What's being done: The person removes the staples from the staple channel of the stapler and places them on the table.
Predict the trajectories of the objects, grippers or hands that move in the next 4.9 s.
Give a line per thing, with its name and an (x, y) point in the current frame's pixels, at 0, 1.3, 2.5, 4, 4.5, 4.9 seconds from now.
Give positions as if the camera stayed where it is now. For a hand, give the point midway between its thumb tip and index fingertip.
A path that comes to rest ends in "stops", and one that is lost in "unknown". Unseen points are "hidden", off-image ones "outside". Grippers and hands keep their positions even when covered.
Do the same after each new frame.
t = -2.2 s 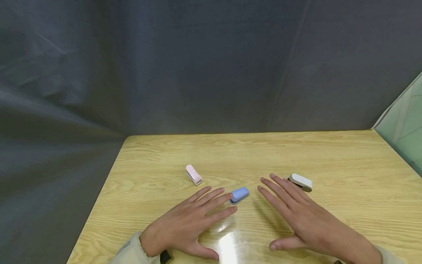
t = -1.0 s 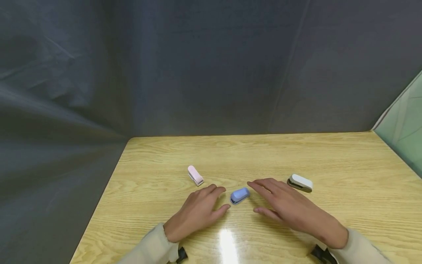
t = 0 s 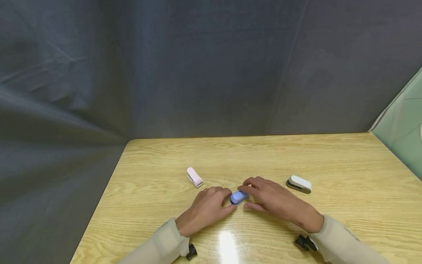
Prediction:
right hand: (246, 199) (245, 201) (246, 196) (248, 197) (251, 195) (254, 194)

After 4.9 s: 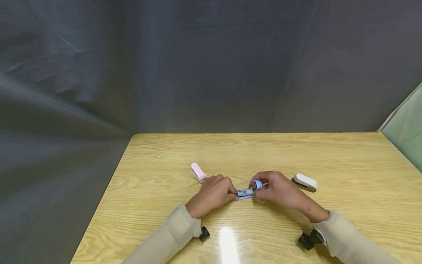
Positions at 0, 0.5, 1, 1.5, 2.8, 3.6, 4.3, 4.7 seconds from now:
blue stapler: (250, 191) (252, 191) (251, 192) (245, 196) (242, 196) (241, 196) stops
right hand: (258, 191) (259, 189) (263, 177) (251, 188) (249, 194) stops

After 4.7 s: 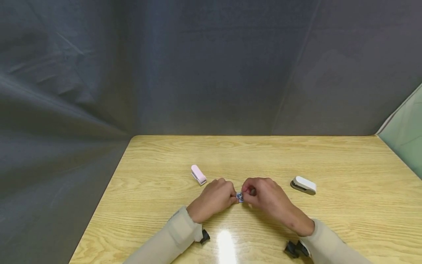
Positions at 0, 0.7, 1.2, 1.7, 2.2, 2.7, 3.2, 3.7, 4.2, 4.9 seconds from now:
blue stapler: (241, 198) (255, 192) (261, 192) stops
small strip of staples: (242, 195) (246, 211) (247, 218) (247, 218) hidden hidden hidden hidden hidden hidden
left hand: (239, 202) (239, 202) (234, 200) (227, 186) (215, 177) (203, 168) (198, 166) (196, 170) (199, 177) (196, 180)
right hand: (249, 195) (252, 212) (253, 217) (253, 216) (238, 205) (219, 189) (210, 178) (206, 180) stops

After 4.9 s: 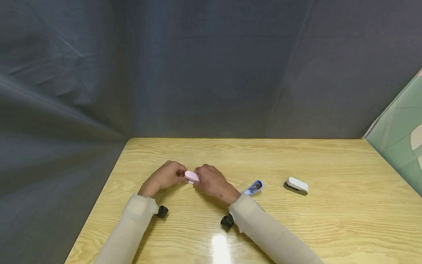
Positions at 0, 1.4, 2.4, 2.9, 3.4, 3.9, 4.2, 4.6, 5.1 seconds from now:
right hand: (200, 182) (200, 181) (204, 176) (205, 172) (200, 169) (198, 175) (199, 179) stops

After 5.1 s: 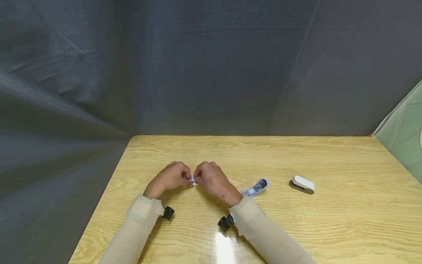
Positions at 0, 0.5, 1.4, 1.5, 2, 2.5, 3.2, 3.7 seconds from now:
pink stapler: (193, 181) (193, 181) (194, 182) (194, 182) (195, 180) (203, 176) stops
small strip of staples: hidden hidden (193, 179) (193, 179) (195, 183) (196, 189) (197, 196) (197, 196)
right hand: (200, 179) (198, 179) (201, 177) (201, 178) (202, 187) (204, 193) (206, 196) (208, 195)

